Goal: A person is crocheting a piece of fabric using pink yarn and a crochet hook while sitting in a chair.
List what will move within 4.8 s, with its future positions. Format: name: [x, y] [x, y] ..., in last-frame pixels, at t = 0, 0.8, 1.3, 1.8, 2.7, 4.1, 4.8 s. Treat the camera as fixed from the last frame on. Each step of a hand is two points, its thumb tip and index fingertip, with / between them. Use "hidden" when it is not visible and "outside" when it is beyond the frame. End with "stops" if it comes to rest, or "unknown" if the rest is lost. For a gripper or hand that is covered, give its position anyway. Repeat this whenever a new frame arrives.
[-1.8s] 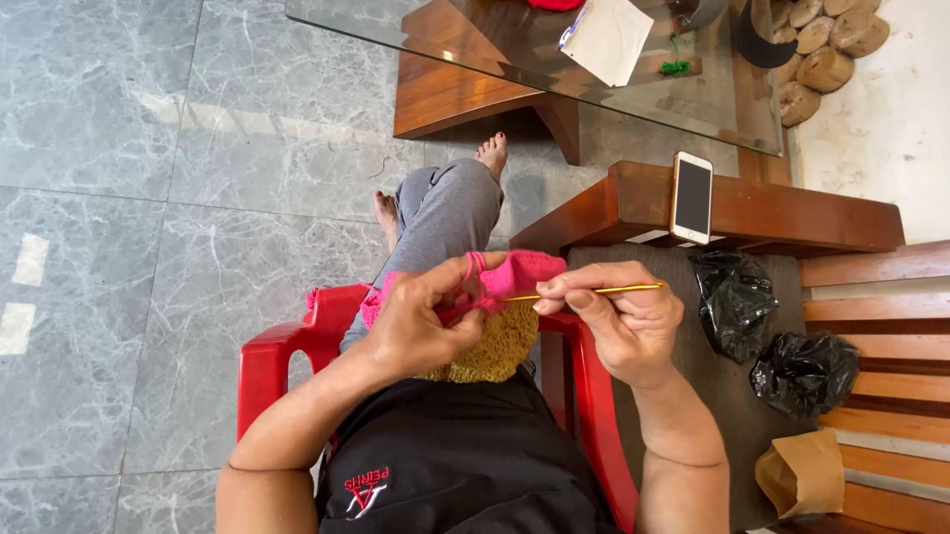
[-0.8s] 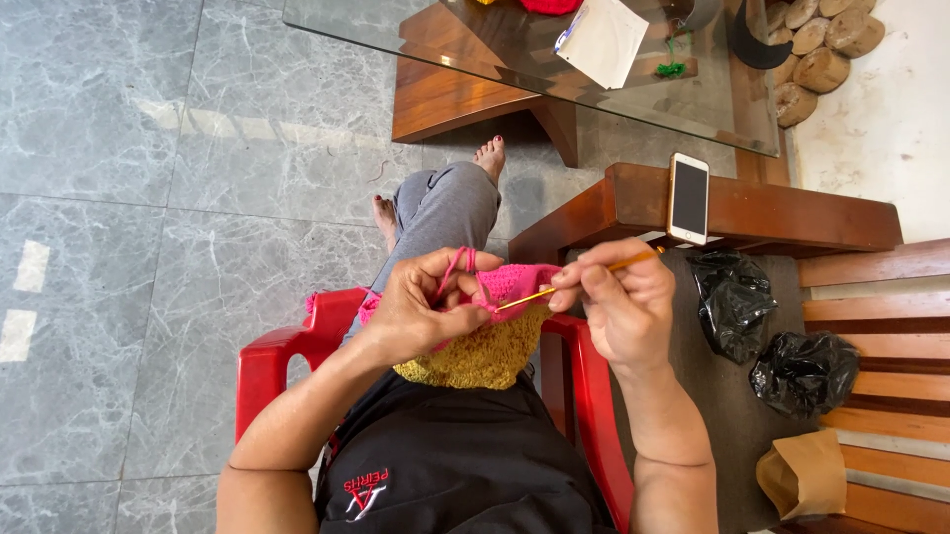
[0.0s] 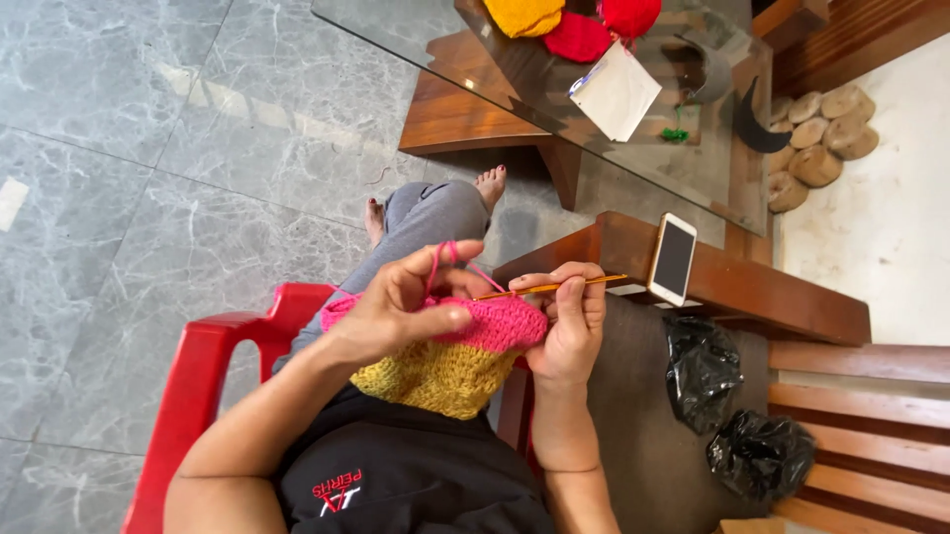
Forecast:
gold crochet hook: [549, 286] [545, 302] [577, 309] [558, 360] [560, 325] [544, 314] [610, 340]
pink and yellow crocheted fabric: [442, 353] [454, 364] [456, 369] [465, 369] [455, 374] stops
left hand: [475, 324]/[481, 246] [506, 335]/[494, 238] [497, 338]/[501, 251] [488, 307]/[493, 252] [528, 347]/[529, 289] [531, 321]/[458, 207] [516, 331]/[499, 218]
right hand: [581, 281]/[560, 282] [576, 321]/[551, 310] [618, 309]/[590, 303] [544, 355]/[543, 345] [587, 337]/[557, 321] [530, 326]/[534, 312] [636, 350]/[617, 334]

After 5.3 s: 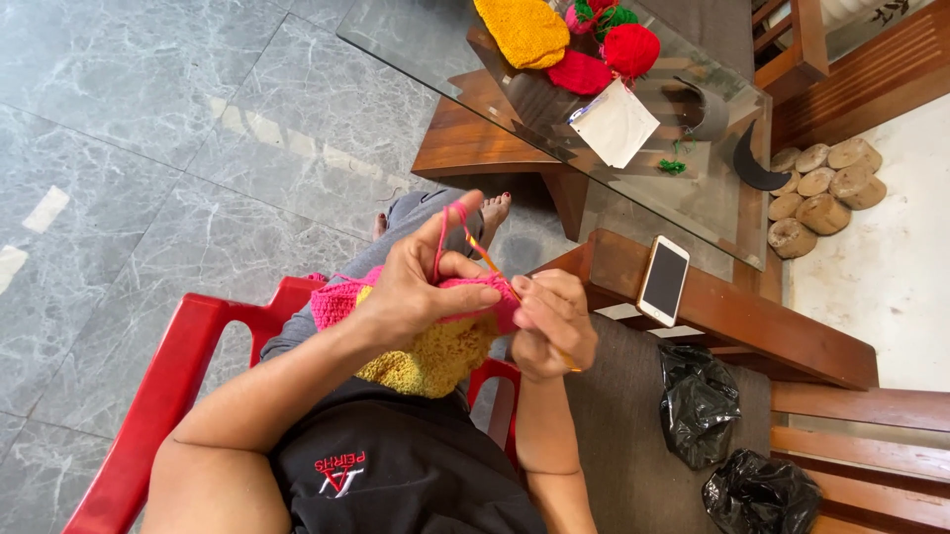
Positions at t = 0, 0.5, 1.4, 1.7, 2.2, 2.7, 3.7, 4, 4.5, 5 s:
gold crochet hook: [518, 297] [564, 342] [566, 300] [534, 310] [556, 290] [532, 339] [530, 295] [556, 296] [555, 311] [526, 307]
left hand: [497, 302]/[477, 200] [469, 312]/[493, 233] [491, 326]/[505, 236] [485, 317]/[491, 219] [473, 299]/[484, 228] [470, 287]/[470, 231] [492, 312]/[490, 267] [465, 286]/[471, 264] [472, 364]/[476, 181] [507, 305]/[445, 186]
right hand: [513, 324]/[519, 308] [575, 357]/[565, 339] [596, 302]/[581, 296] [525, 319]/[522, 320] [594, 291]/[575, 287] [518, 346]/[517, 345] [550, 299]/[530, 292] [587, 290]/[564, 293] [587, 307]/[565, 305] [522, 312]/[526, 306]

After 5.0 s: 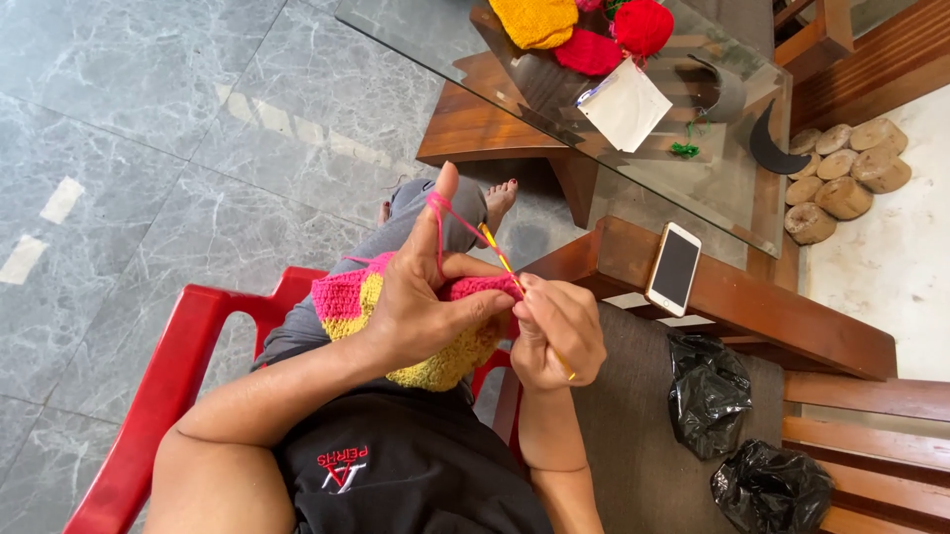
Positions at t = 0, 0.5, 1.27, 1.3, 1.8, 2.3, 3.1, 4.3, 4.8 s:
gold crochet hook: [527, 300] [565, 341] [529, 309] [533, 313] [575, 361] [579, 343] [570, 292] [574, 308] [505, 310]
left hand: [506, 298]/[442, 174] [484, 293]/[454, 169] [498, 302]/[477, 184] [498, 300]/[478, 183] [475, 308]/[498, 222] [471, 318]/[503, 236] [420, 241]/[422, 283] [480, 304]/[492, 221] [485, 286]/[476, 206]
right hand: [523, 305]/[527, 299] [568, 353]/[578, 337] [535, 327]/[536, 320] [540, 330]/[540, 323] [589, 384]/[580, 362] [606, 361]/[596, 344] [603, 283]/[590, 281] [610, 315]/[594, 303] [494, 318]/[494, 318]

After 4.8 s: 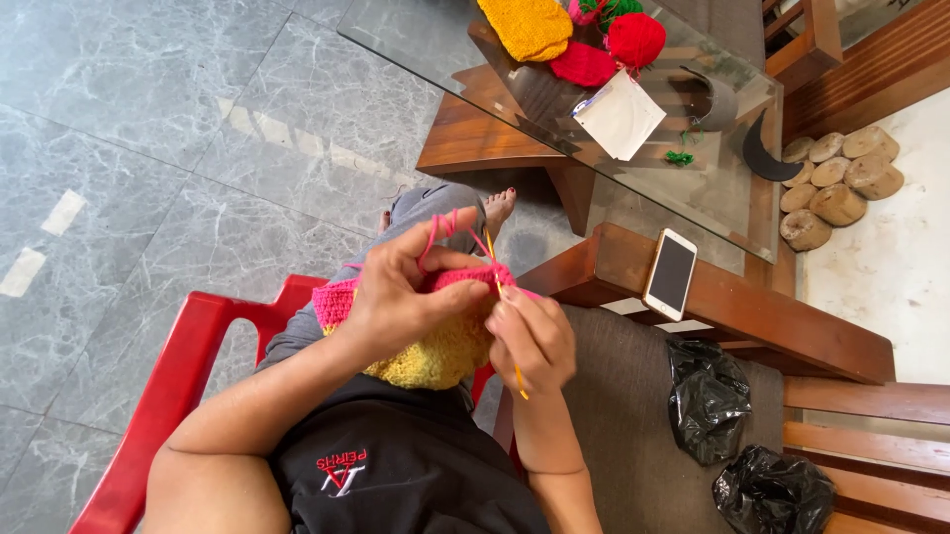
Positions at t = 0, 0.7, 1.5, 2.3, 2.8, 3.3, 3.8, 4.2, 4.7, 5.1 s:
gold crochet hook: [505, 313] [541, 301] [561, 304] [514, 309] [573, 352] [531, 323] [567, 358] [569, 329] [564, 294] [573, 299]
left hand: [484, 289]/[475, 211] [489, 312]/[489, 264] [489, 347]/[483, 195] [489, 307]/[471, 199] [485, 306]/[489, 228] [500, 305]/[501, 207] [466, 316]/[493, 259] [461, 312]/[481, 273] [453, 274]/[448, 287] [485, 345]/[496, 193]
right hand: [494, 321]/[494, 321] [569, 315]/[543, 297] [588, 301]/[560, 299] [517, 319]/[515, 315] [592, 374]/[573, 347] [531, 355]/[532, 330] [578, 383]/[568, 355] [600, 342]/[581, 326] [596, 285]/[578, 287] [596, 297]/[580, 292]

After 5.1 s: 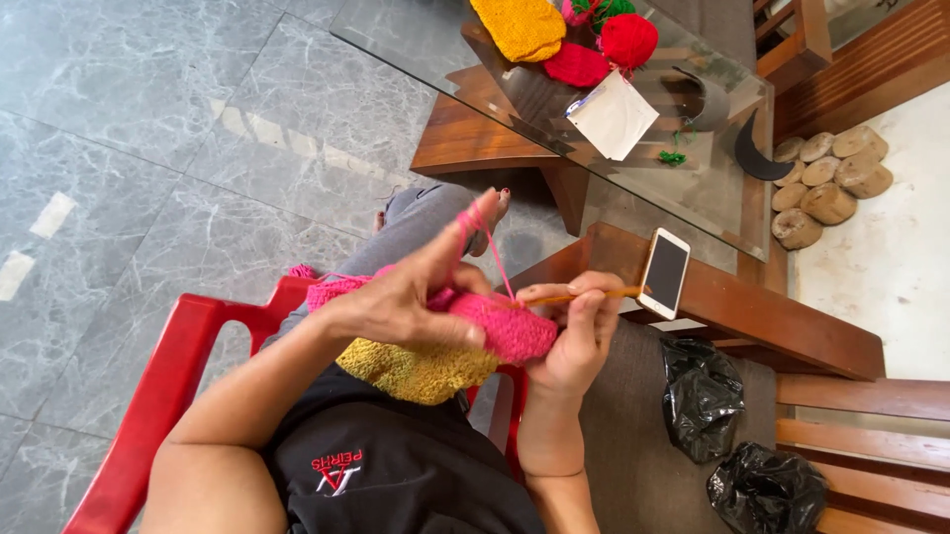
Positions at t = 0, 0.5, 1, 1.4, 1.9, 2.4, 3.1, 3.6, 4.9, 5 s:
gold crochet hook: [572, 297] [547, 300] [577, 321] [504, 300] [537, 317] [562, 311] [510, 301] [571, 345] [560, 346] [553, 346]
left hand: [484, 343]/[493, 191] [480, 301]/[486, 204] [484, 312]/[488, 215] [495, 304]/[491, 210] [495, 321]/[501, 265] [420, 271]/[471, 270] [491, 314]/[450, 178] [480, 304]/[482, 215] [482, 310]/[496, 231] [479, 302]/[490, 227]
right hand: [594, 294]/[578, 290] [561, 313]/[562, 315] [606, 333]/[592, 318] [501, 317]/[498, 317] [556, 338]/[544, 316] [600, 302]/[578, 301] [522, 324]/[512, 318] [591, 365]/[573, 344] [570, 365]/[564, 345] [559, 367]/[559, 348]

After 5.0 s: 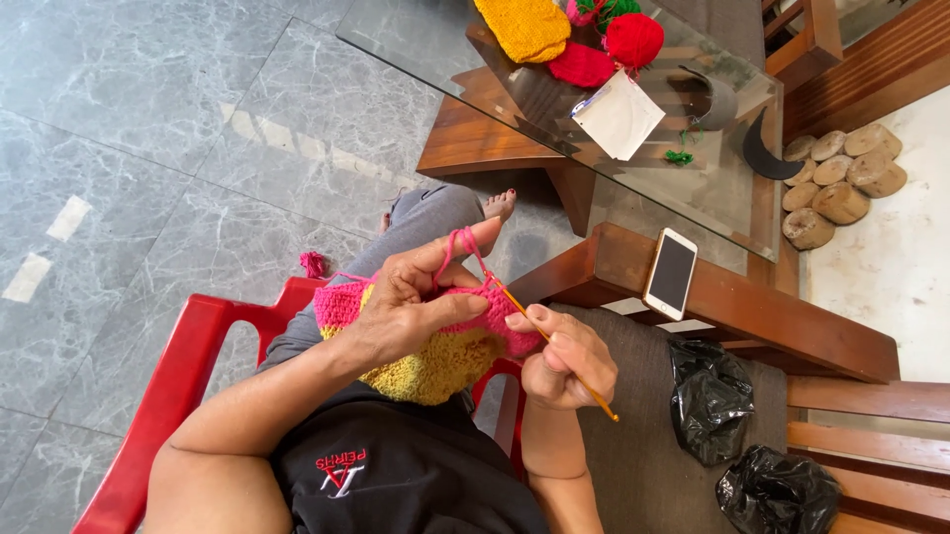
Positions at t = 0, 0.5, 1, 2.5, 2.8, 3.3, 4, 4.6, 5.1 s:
gold crochet hook: [555, 347] [569, 366] [567, 305] [570, 304] [567, 332] [513, 320] [554, 304] [536, 330] [553, 336]
left hand: [481, 302]/[493, 228] [489, 319]/[508, 238] [502, 316]/[507, 242] [481, 314]/[485, 223] [480, 303]/[482, 229] [473, 289]/[470, 223] [460, 288]/[457, 285] [513, 308]/[498, 211] [477, 299]/[477, 215]
right hand: [561, 367]/[561, 349] [580, 391]/[572, 369] [576, 306]/[562, 302] [608, 308]/[584, 301] [583, 342]/[561, 323] [509, 336]/[507, 317] [588, 295]/[567, 297] [541, 345]/[524, 338] [557, 354]/[548, 331]

